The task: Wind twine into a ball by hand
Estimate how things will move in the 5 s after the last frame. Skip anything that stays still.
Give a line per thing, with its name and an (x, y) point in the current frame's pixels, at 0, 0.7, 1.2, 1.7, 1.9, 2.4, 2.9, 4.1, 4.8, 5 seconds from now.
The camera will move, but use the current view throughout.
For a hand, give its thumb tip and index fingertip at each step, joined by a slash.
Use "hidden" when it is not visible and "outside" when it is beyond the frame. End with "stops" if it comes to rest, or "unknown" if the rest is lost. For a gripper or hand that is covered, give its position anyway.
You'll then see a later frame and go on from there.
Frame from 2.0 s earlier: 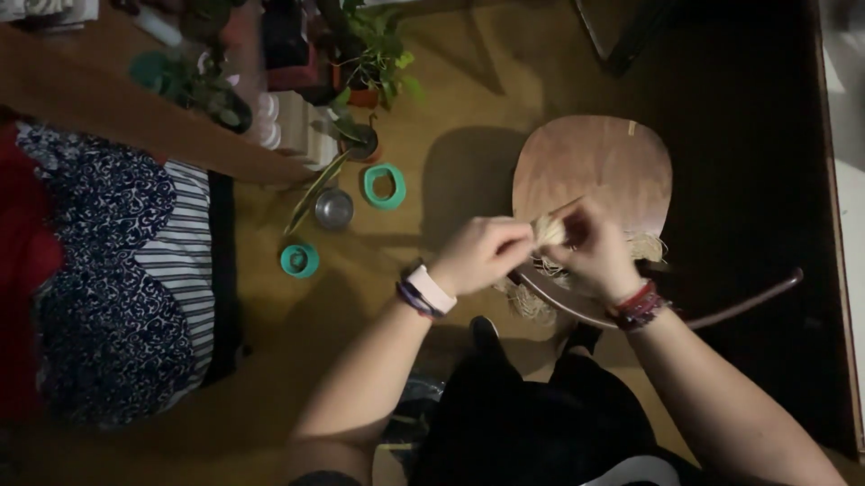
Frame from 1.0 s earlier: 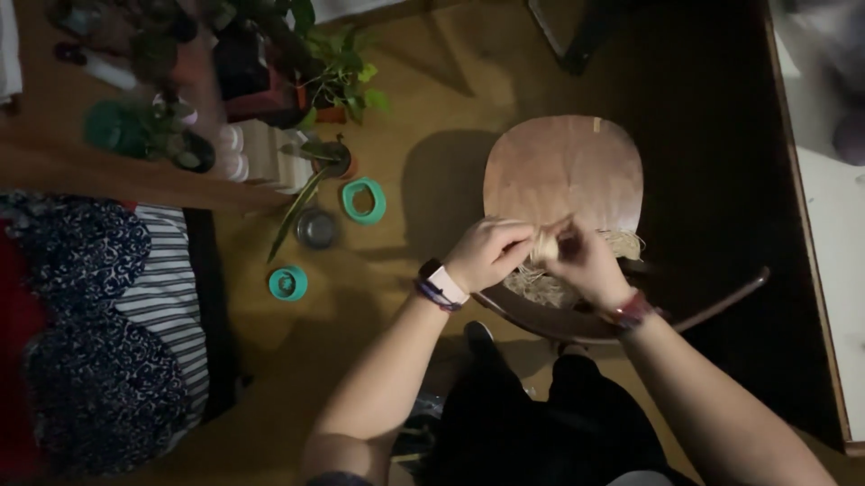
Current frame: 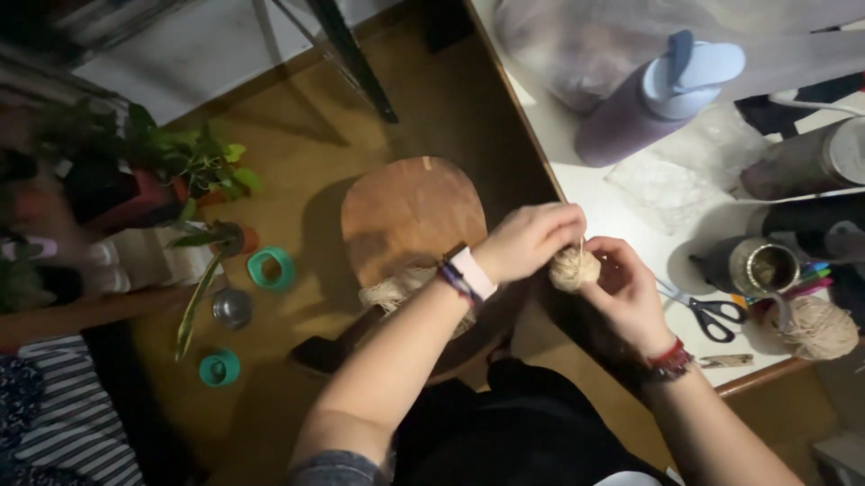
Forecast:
small beige twine ball: (574, 269) (641, 291) (663, 324) (583, 366) (525, 445) (418, 424) (316, 379) (452, 274) (580, 281) (645, 244)
left hand: (579, 232)/(593, 219) (617, 299)/(623, 301) (636, 360)/(632, 375) (582, 444)/(583, 459) (498, 401)/(505, 411) (412, 443)/(415, 443) (305, 456)/(309, 448) (433, 335)/(440, 338) (586, 237)/(595, 247) (614, 274)/(621, 275)
right hand: (576, 282)/(588, 244) (637, 302)/(661, 272) (660, 334)/(686, 309) (579, 377)/(601, 349) (528, 471)/(538, 420) (416, 441)/(427, 398) (315, 399)/(318, 358) (452, 288)/(465, 255) (583, 295)/(600, 246) (638, 253)/(660, 227)

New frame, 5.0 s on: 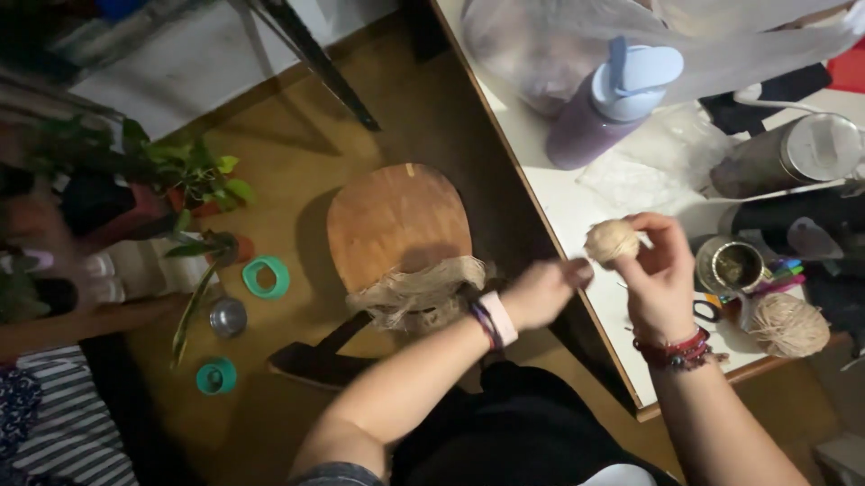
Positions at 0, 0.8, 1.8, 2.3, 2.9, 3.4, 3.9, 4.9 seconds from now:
small beige twine ball: (611, 242) (604, 348) (436, 400) (325, 432) (260, 362) (272, 341) (286, 313) (301, 320)
left hand: (586, 273)/(595, 275) (587, 310)/(597, 312) outside (284, 465)/(293, 463) (253, 365)/(260, 359) (283, 399)/(298, 390) (286, 358)/(300, 346) (281, 362)/(283, 367)
right hand: (604, 251)/(625, 225) (602, 364)/(621, 332) (434, 417)/(448, 383) (327, 449)/(313, 405) (265, 375)/(255, 340) (280, 360)/(277, 316) (290, 326)/(280, 292) (309, 331)/(300, 306)

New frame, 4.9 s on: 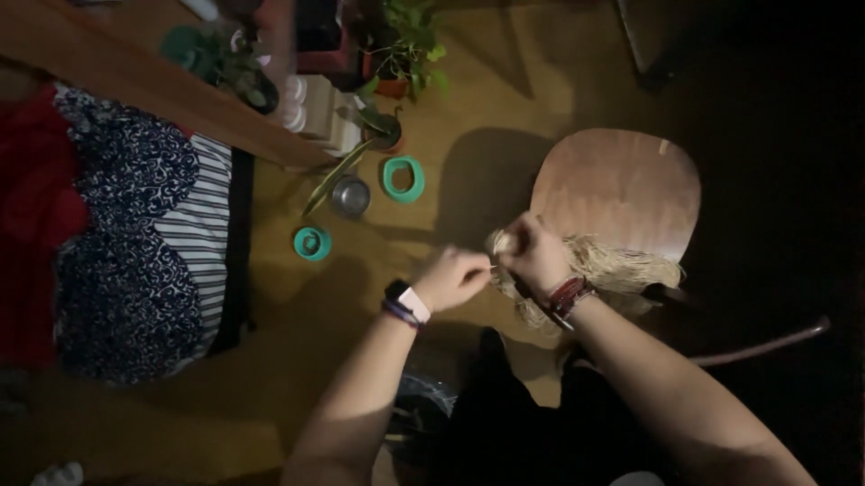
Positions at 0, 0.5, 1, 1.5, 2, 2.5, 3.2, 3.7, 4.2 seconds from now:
small beige twine ball: (503, 244) (660, 226) (830, 286) outside outside (856, 460) (737, 449) (607, 414) (544, 356)
left hand: (490, 275)/(488, 281) (635, 287)/(642, 279) (844, 328)/(858, 326) outside outside outside outside (618, 420)/(633, 409) (535, 314)/(537, 322)
right hand: (505, 258)/(510, 230) (658, 236)/(678, 209) (828, 303)/(863, 274) outside outside (859, 485)/outside (727, 463)/(764, 439) (591, 430)/(616, 392) (550, 378)/(557, 339)

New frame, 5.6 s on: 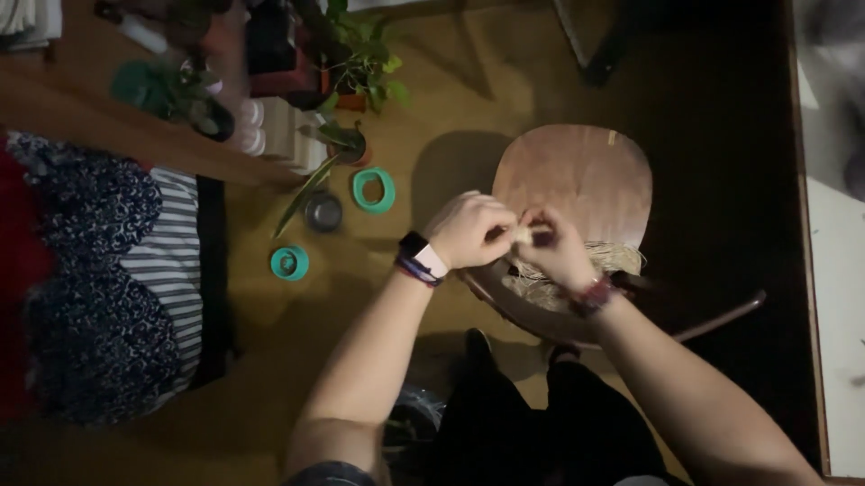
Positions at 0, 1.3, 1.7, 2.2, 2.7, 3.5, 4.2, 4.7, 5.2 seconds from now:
small beige twine ball: (520, 236) outside outside outside (725, 445) (550, 401) (458, 278) (565, 240) (758, 276)
left hand: (514, 237)/(505, 238) outside outside outside (773, 399)/(762, 414) (533, 368)/(547, 365) (444, 254)/(446, 263) (556, 243)/(561, 248) (773, 276)/(784, 270)
right hand: (516, 249)/(522, 223) outside outside (848, 424)/outside (718, 476)/(750, 427) (545, 435)/(563, 378) (465, 292)/(459, 255) (562, 254)/(572, 224) (735, 288)/(773, 258)

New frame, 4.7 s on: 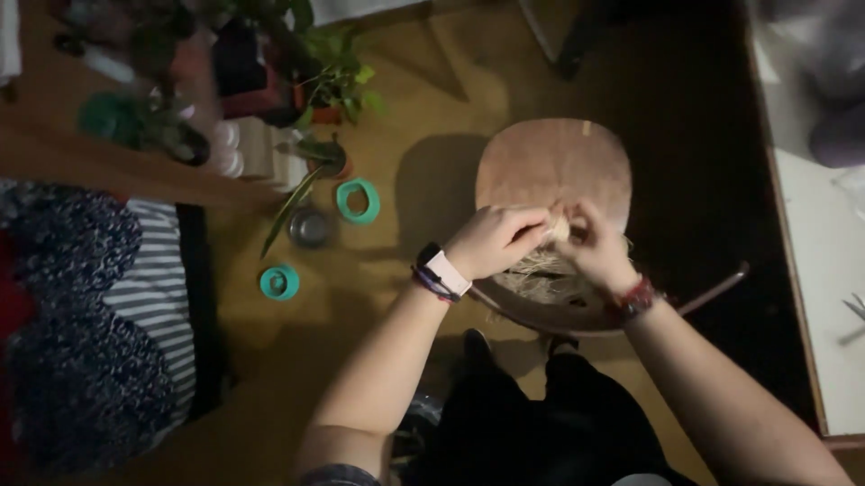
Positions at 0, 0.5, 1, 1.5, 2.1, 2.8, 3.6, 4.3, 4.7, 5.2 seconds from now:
small beige twine ball: (554, 228) (743, 245) (864, 266) (832, 342) (816, 373) (597, 416) (465, 308) (525, 278) (657, 281) (820, 267)
left hand: (545, 231)/(551, 235) (758, 242)/(767, 235) outside outside (820, 362)/(817, 380) (610, 369)/(604, 385) (451, 283)/(456, 270) (513, 232)/(514, 244) (662, 237)/(669, 224) (831, 235)/(844, 227)
right hand: (552, 243)/(559, 212) (723, 258)/(756, 225) (850, 276)/outside (829, 361)/(860, 320) (812, 389)/(842, 348) (590, 434)/(603, 387) (471, 327)/(459, 280) (539, 298)/(531, 250) (658, 302)/(667, 253) (821, 284)/(854, 250)

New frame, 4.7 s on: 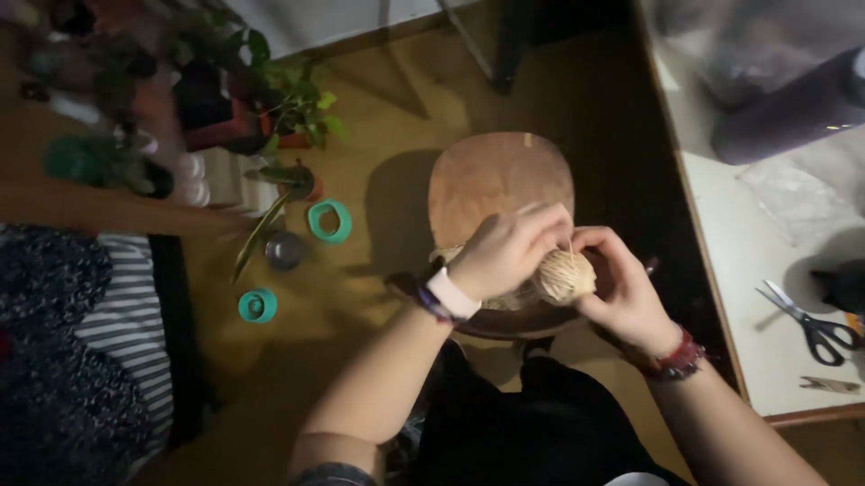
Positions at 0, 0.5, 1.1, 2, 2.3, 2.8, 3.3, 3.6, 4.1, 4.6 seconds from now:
small beige twine ball: (565, 277) (713, 254) (791, 268) (679, 353) (640, 355) (536, 374) (487, 388) (492, 392) (614, 328) (620, 388)
left hand: (563, 236)/(572, 223) (716, 223)/(730, 216) (782, 306)/(795, 313) (687, 393)/(714, 392) (603, 409)/(597, 419) (518, 421)/(533, 415) (460, 378)/(458, 393) (484, 346)/(489, 352) (548, 332)/(549, 342) (567, 416)/(565, 427)
right hand: (567, 297)/(571, 250) (713, 270)/(742, 236) (793, 279)/(827, 249) (674, 401)/(679, 336) (633, 371)/(662, 338) (528, 389)/(545, 356) (492, 400)/(481, 359) (513, 407)/(487, 366) (615, 332)/(619, 300) (616, 398)/(630, 363)

